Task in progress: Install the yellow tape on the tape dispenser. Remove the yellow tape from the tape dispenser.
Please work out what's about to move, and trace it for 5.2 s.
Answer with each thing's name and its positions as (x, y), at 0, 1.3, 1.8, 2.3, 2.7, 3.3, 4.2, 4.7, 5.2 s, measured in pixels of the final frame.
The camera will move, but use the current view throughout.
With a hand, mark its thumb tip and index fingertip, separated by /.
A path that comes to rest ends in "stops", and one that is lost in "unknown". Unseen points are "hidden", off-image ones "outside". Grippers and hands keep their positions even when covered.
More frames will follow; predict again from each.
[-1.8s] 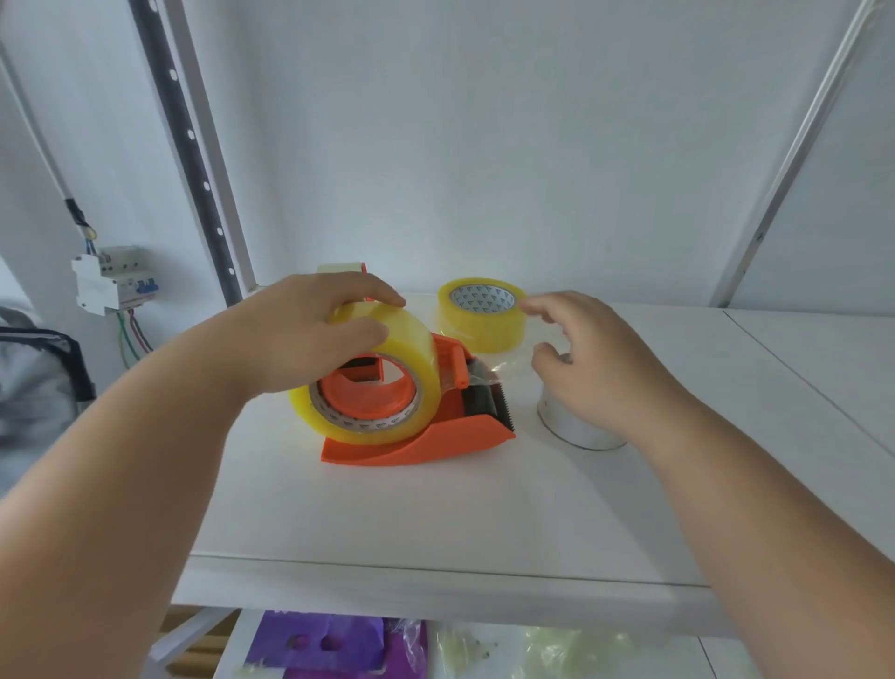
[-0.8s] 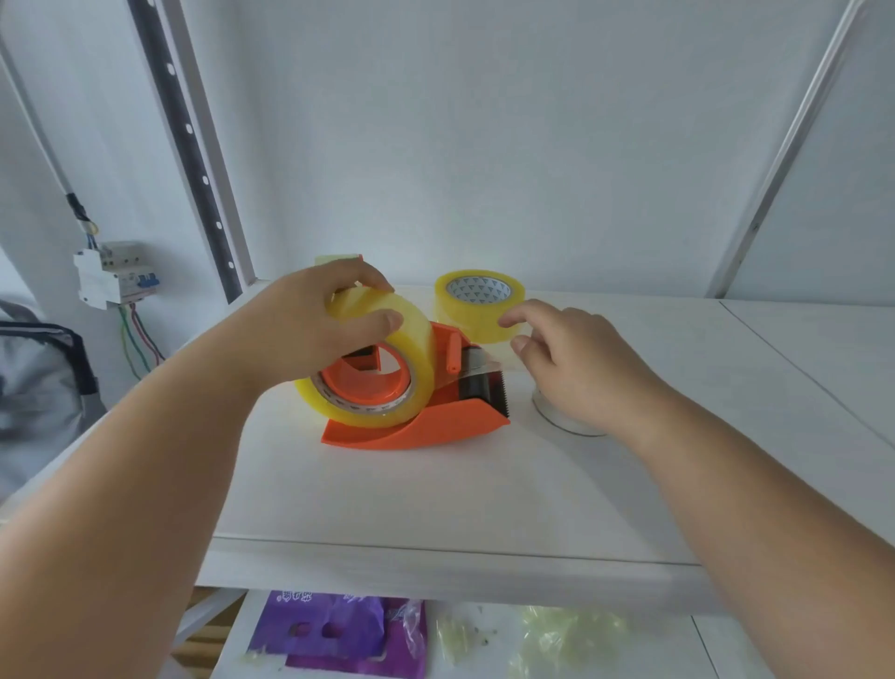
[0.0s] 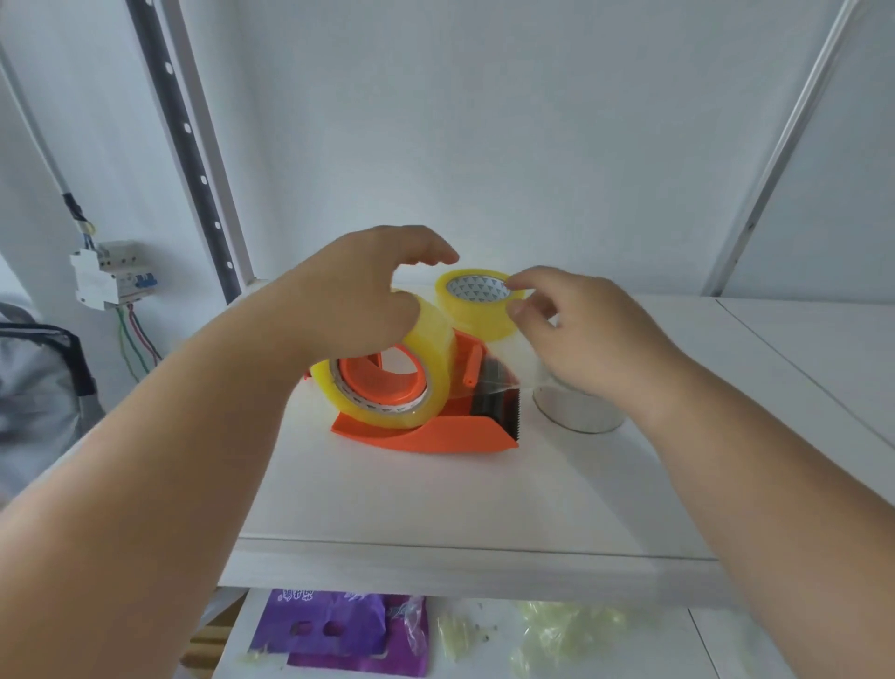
orange tape dispenser loaded with yellow tape: (417, 384) (410, 377) (419, 381) (434, 391) (424, 384) (406, 373) (419, 326) (415, 342) (393, 308)
left hand: (398, 294)/(461, 249) (348, 284)/(400, 293) (434, 293)/(380, 299) (418, 290)/(398, 319) unknown
right hand: (510, 295)/(498, 274) (546, 310)/(565, 327) (546, 325)/(520, 271) (477, 323)/(476, 306) (481, 303)/(485, 303) (493, 311)/(514, 328) (533, 229)/(535, 284) (489, 285)/(490, 303) (426, 293)/(440, 249)

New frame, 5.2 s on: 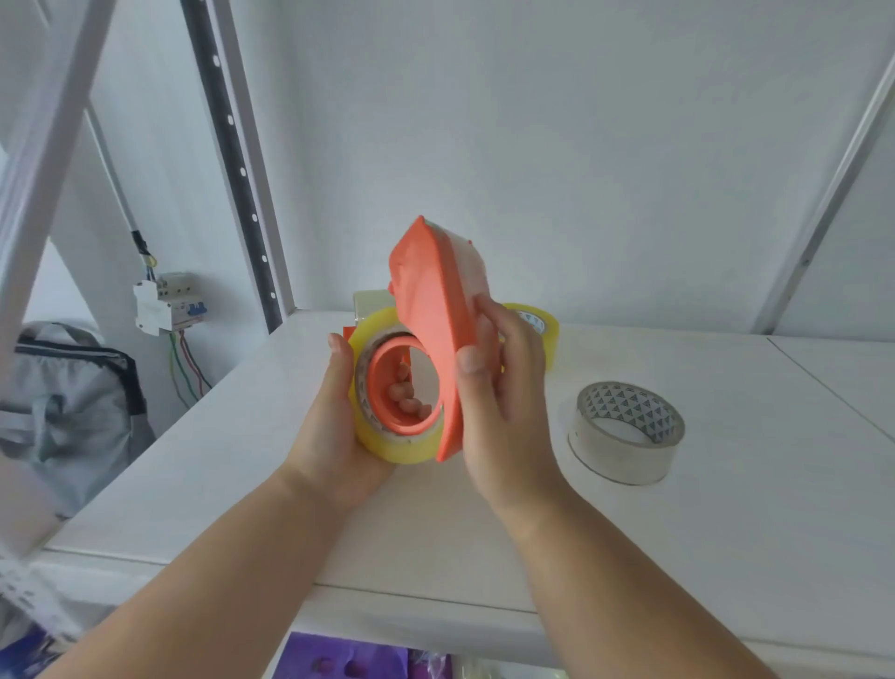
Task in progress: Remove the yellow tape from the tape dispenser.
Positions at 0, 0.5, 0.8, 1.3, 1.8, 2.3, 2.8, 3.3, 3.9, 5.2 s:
orange tape dispenser loaded with yellow tape: (427, 350) (442, 349) (432, 361) (433, 369) (400, 374) (386, 372) (337, 370) (338, 371) (328, 372) (354, 340)
orange tape dispenser with black roller: (351, 333) (351, 333) (351, 333) (351, 333) (351, 333) (351, 333) (351, 333) (351, 333) (351, 333) (453, 359)
yellow tape roll: (536, 330) (536, 330) (536, 330) (536, 330) (536, 330) (536, 330) (536, 330) (496, 335) (562, 416) (579, 433)
white tape roll: (626, 431) (626, 431) (626, 431) (626, 431) (626, 431) (588, 436) (457, 438) stops
pale tape roll with purple-patterned core: (372, 304) (372, 304) (372, 304) (372, 304) (372, 304) (372, 304) (372, 304) (372, 304) (372, 304) (450, 320)
left hand: (341, 330)/(416, 340) (371, 353)/(419, 379) (386, 364)/(347, 266) (423, 371)/(443, 346) (361, 375)/(365, 326) (345, 362)/(332, 320) (293, 364)/(272, 323) (301, 360)/(274, 323) (289, 361)/(265, 325) (331, 313)/(305, 285)
right hand: (461, 343)/(475, 295) (452, 386)/(477, 296) (431, 405)/(454, 305) (412, 428)/(432, 325) (465, 337)/(463, 318) (525, 411)/(536, 363) (442, 334)/(439, 310) (494, 341)/(495, 350) (533, 366)/(568, 411) (473, 322)/(434, 323)

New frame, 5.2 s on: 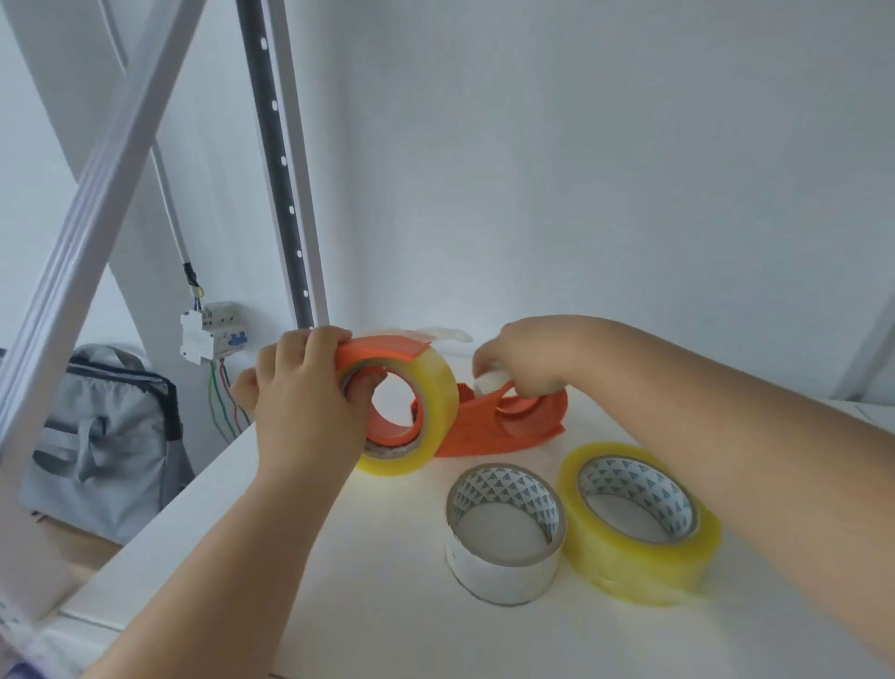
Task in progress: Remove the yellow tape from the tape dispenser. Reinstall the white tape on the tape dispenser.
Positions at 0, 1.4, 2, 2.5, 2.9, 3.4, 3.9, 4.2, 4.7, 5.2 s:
orange tape dispenser loaded with yellow tape: (392, 395) (509, 336) (535, 342) (540, 344) (544, 342) (545, 342) (539, 346) (537, 348) (501, 374) (510, 376)
orange tape dispenser with black roller: (496, 420) (507, 446) stops
pale tape roll with purple-patterned core: (496, 381) (539, 402) stops
scrap of clear tape: hidden (480, 298) (474, 281) (360, 317) (355, 316) (357, 339) (358, 360) (358, 371) stops
left hand: (370, 365)/(344, 334) (512, 322)/(471, 311) (469, 313)/(469, 319) (392, 344)/(395, 338) (376, 342)/(381, 334) (370, 350)/(373, 352) (360, 371)/(337, 320) (437, 380)/(449, 356) (456, 390)/(468, 375) (461, 389)/(469, 378)
right hand: (519, 377)/(475, 374) (517, 324)/(509, 264) (570, 328)/(541, 279) (584, 335)/(566, 288) (594, 342)/(584, 293) (577, 343)/(578, 297) (564, 349)/(574, 296) (547, 304)/(573, 298) (484, 351)/(468, 329) (499, 360)/(492, 354)

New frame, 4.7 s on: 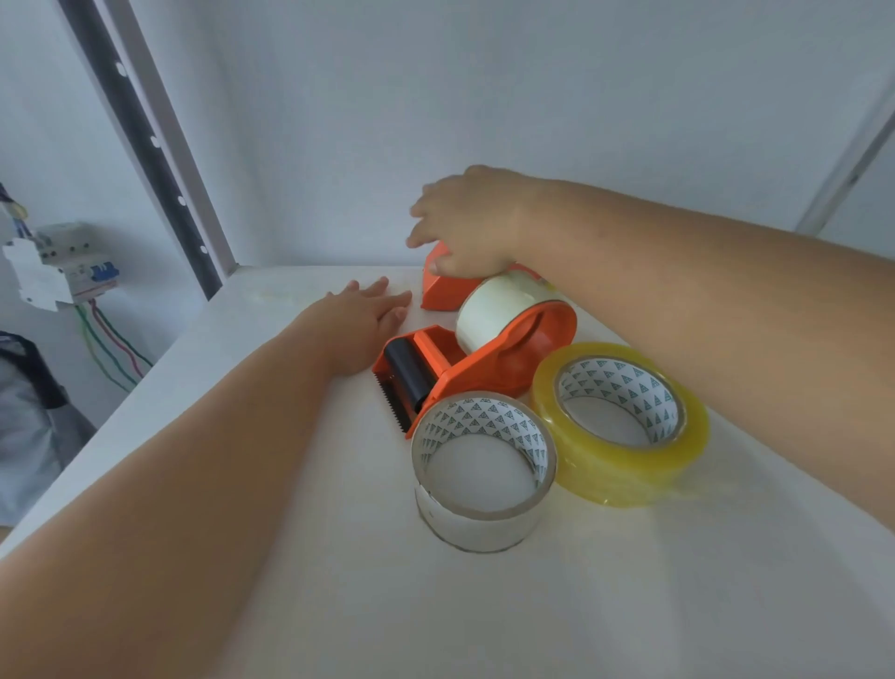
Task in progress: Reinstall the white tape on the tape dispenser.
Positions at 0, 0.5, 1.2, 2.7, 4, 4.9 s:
orange tape dispenser loaded with yellow tape: (450, 280) (462, 281) (477, 250) (552, 241) (672, 251) (695, 241)
left hand: (401, 305)/(411, 285) (406, 303)/(413, 289) (399, 299)/(396, 286) (472, 296)/(465, 306) (455, 292)/(449, 290) (427, 240)/(435, 257)
right hand: (428, 254)/(405, 229) (447, 264)/(437, 257) (439, 282)/(442, 261) (493, 275)/(469, 281) (595, 288)/(580, 279) (593, 279)/(581, 260)

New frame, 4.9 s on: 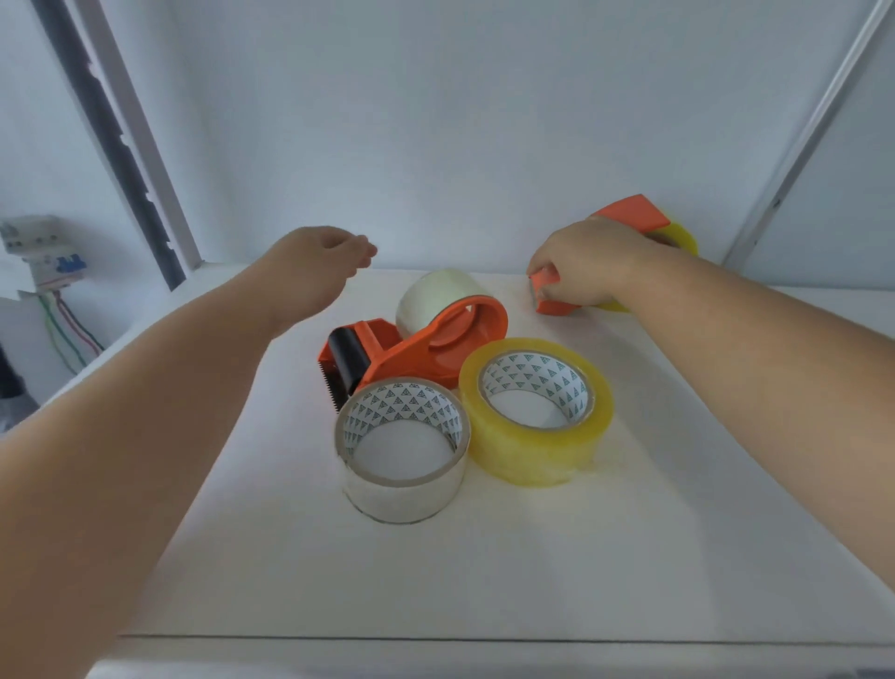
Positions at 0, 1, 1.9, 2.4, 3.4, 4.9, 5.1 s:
orange tape dispenser with black roller: (410, 350) (414, 347) (403, 327) (415, 322) (425, 294) (359, 311) (355, 305)
pale tape roll with purple-patterned core: (438, 301) (432, 300) (435, 283) (450, 257) (421, 243) (304, 228) (322, 207)
left hand: (372, 238)/(382, 255) (399, 346)/(395, 296) (390, 360)/(348, 271) (392, 343)/(352, 262) (401, 303)/(346, 209) (319, 257)/(236, 183) (327, 218)/(266, 161)
right hand: (535, 283)/(527, 266) (479, 313)/(460, 271) (474, 331)/(472, 264) (498, 321)/(512, 210) (390, 343)/(473, 231) (452, 347)/(421, 343) (454, 351)/(418, 352)

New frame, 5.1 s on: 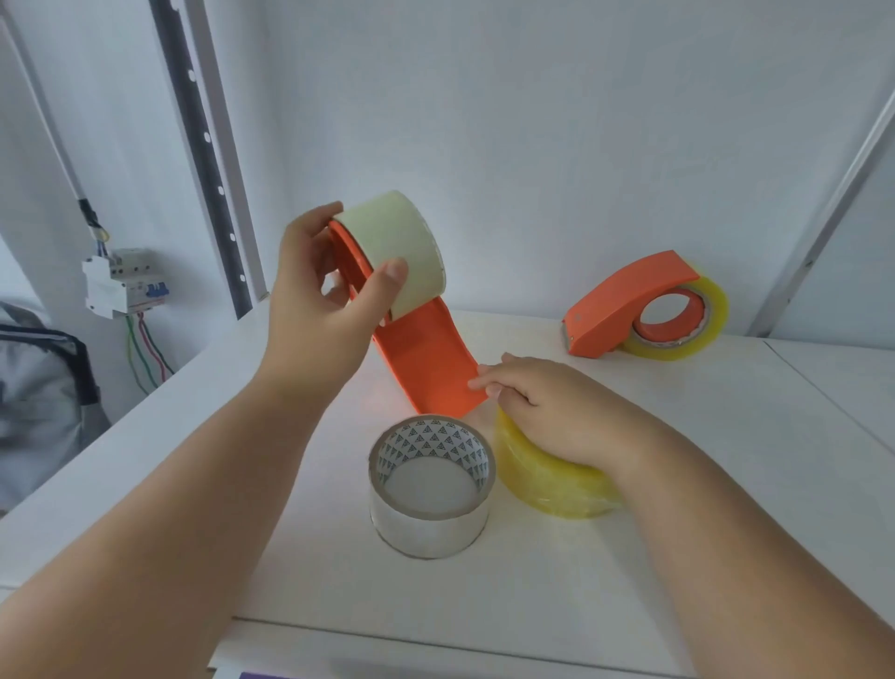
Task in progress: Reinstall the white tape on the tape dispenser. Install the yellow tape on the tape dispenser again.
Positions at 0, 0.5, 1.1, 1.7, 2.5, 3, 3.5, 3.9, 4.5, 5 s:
orange tape dispenser with black roller: (408, 336) (416, 334) (410, 351) (395, 338) stops
yellow tape roll: (557, 465) (557, 465) (557, 465) (557, 465) (557, 465) (557, 465) (557, 465) (557, 465) (651, 449) (599, 353)
pale tape roll with purple-patterned core: (393, 252) (402, 247) (422, 270) (488, 335) (464, 364) (485, 373) (521, 454) (529, 465) stops
left hand: (398, 261)/(349, 214) (362, 224)/(344, 184) (374, 235)/(371, 204) (360, 246)/(358, 214) (355, 252)/(347, 224) (348, 254)/(339, 224) (359, 254)/(348, 227) (353, 252)/(348, 226) (349, 247)/(354, 225) (341, 246)/(354, 226)
right hand: (493, 383)/(458, 383) (472, 328)/(458, 291) (413, 251)/(433, 206) (483, 332)/(484, 259) (437, 382)/(438, 304) (453, 394)/(458, 327) (501, 514)/(448, 411) (398, 532)/(396, 401) (634, 429)/(622, 370) (600, 313)/(597, 304)

